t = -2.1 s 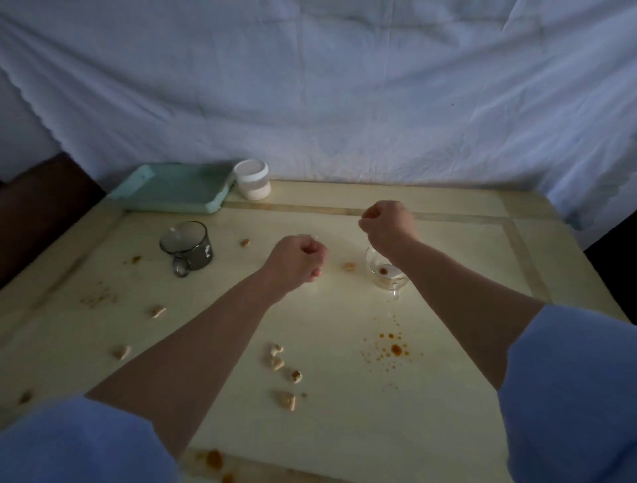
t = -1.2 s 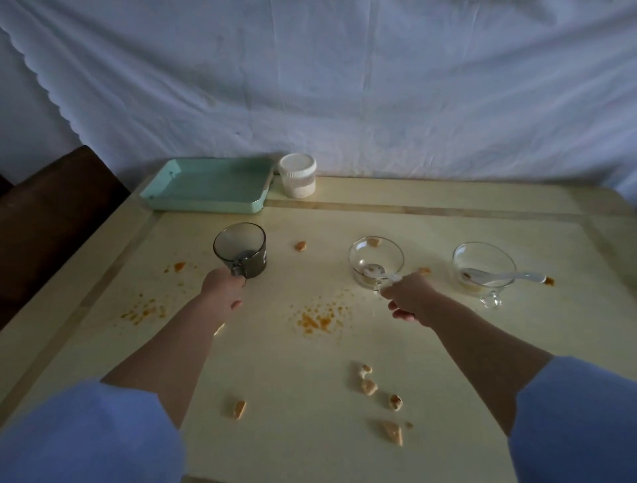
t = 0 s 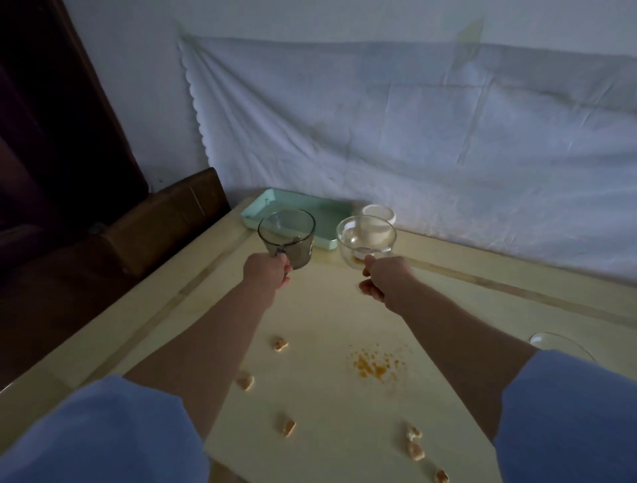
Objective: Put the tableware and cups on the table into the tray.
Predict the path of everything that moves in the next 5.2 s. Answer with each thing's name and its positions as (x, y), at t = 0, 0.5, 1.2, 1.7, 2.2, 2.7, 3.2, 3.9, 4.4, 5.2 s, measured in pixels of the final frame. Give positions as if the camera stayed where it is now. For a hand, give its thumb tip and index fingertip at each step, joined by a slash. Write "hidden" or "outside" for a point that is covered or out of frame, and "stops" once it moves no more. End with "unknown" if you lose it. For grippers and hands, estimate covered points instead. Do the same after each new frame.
dark glass mug: (288, 238) (256, 191) (272, 204) stops
clear glass cup with small spoon: (366, 240) (308, 191) (301, 205) stops
clear glass cup with long white spoon: (559, 348) (559, 348) (559, 348) (559, 348) (559, 348) (559, 348) (559, 348) (555, 353) (432, 247) (328, 207)
left hand: (284, 254)/(288, 263) (248, 202)/(255, 205) (264, 207)/(265, 210) unknown
right hand: (364, 258)/(367, 265) (305, 203)/(305, 205) (298, 217)/(299, 216) (292, 216)/(291, 222) (295, 209)/(293, 214) (353, 245)/(349, 242) (560, 400)/(555, 397) (574, 389)/(569, 401) (455, 266)/(458, 281) (336, 222)/(335, 219)

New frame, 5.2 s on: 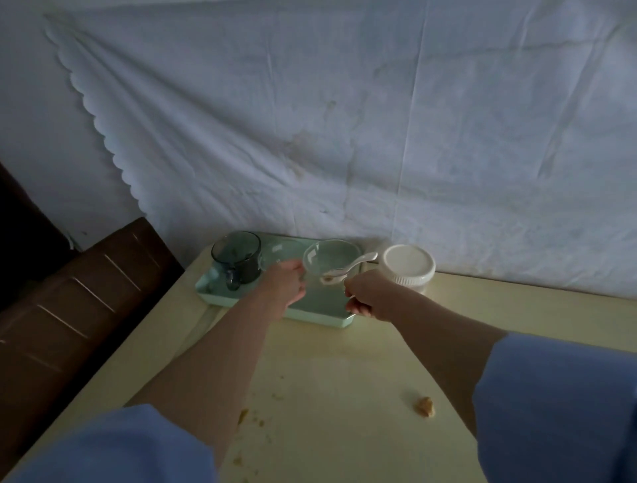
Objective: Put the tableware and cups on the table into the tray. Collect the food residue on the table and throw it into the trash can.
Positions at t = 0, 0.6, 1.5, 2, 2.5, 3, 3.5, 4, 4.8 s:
left hand: (301, 284)/(313, 269) (307, 282)/(310, 269) (328, 376)/(339, 356) outside outside outside outside outside outside
right hand: (351, 289)/(350, 290) (346, 291)/(347, 292) (402, 370)/(392, 362) outside outside outside outside outside outside

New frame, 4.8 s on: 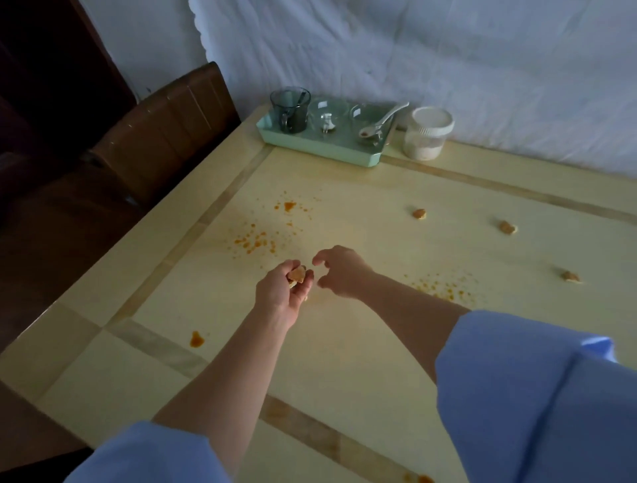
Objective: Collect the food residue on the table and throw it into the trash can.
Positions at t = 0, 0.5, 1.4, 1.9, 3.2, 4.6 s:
bread scrap: (297, 274) (270, 288) hidden hidden hidden hidden
left hand: (299, 264)/(304, 266) (274, 275)/(277, 279) (386, 214)/(393, 217) (399, 211)/(415, 218) (530, 220)/(558, 232) (526, 262)/(552, 273)
right hand: (317, 278)/(314, 259) (305, 295)/(305, 285) (425, 215)/(419, 212) (426, 210)/(415, 209) (578, 226)/(562, 217) (570, 303)/(554, 313)

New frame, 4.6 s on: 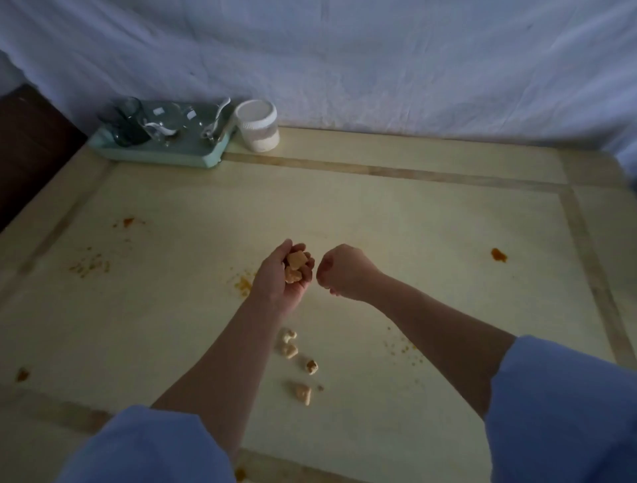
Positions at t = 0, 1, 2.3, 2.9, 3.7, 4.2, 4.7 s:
bread scrap: (289, 336) (279, 349) hidden hidden hidden hidden hidden
left hand: (294, 241)/(305, 248) (238, 343)/(248, 355) (243, 356)/(253, 364) (256, 359)/(266, 375) (251, 360)/(261, 375) (254, 345)/(265, 359) (381, 334)/(394, 351)
right hand: (329, 269)/(327, 279) (280, 344)/(277, 340) (237, 373)/(244, 373) (318, 373)/(307, 369) (309, 395)/(304, 386) (256, 351)/(255, 344) (385, 346)/(376, 370)

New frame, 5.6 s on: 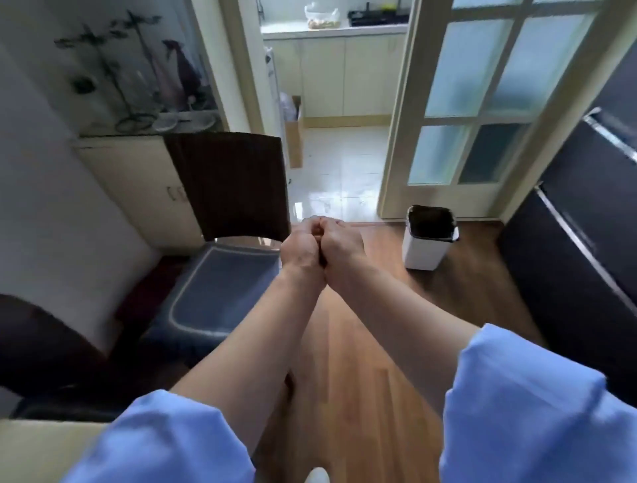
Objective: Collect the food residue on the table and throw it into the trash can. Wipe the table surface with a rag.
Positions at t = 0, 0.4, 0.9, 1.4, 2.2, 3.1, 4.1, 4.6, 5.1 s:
left hand: (324, 222)/(332, 225) (432, 163)/(438, 161) (465, 138)/(468, 138) (435, 201)/(439, 200) (427, 212)/(423, 220) (362, 76)/(366, 77) outside outside outside
right hand: (318, 223)/(315, 225) (427, 168)/(420, 165) (463, 141)/(459, 137) (436, 204)/(436, 200) (437, 215)/(437, 222) (368, 81)/(365, 81) outside outside outside

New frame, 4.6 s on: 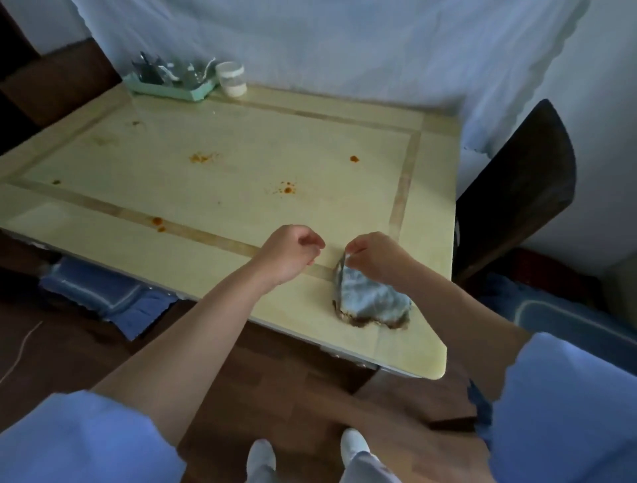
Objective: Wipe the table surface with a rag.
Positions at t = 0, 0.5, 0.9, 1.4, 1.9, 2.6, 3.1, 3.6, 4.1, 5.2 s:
blue-grey rag: (370, 294) (369, 286) (338, 228) (344, 151) (347, 159) (354, 162) (333, 162) (332, 164) (291, 182) (356, 213)
left hand: (317, 246)/(325, 248) (283, 241)/(290, 245) (298, 206)/(308, 207) (315, 137)/(325, 127) (331, 139)/(343, 136) (306, 157)/(313, 145) (312, 153)/(324, 148) (316, 166)/(325, 153) (276, 177)/(283, 174) (339, 202)/(359, 194)
right hand: (351, 259)/(346, 255) (343, 286)/(341, 268) (343, 218)/(343, 211) (351, 139)/(350, 135) (352, 154)/(358, 154) (339, 154)/(343, 150) (328, 156)/(328, 152) (325, 166)/(338, 155) (279, 187)/(296, 173) (343, 214)/(365, 201)

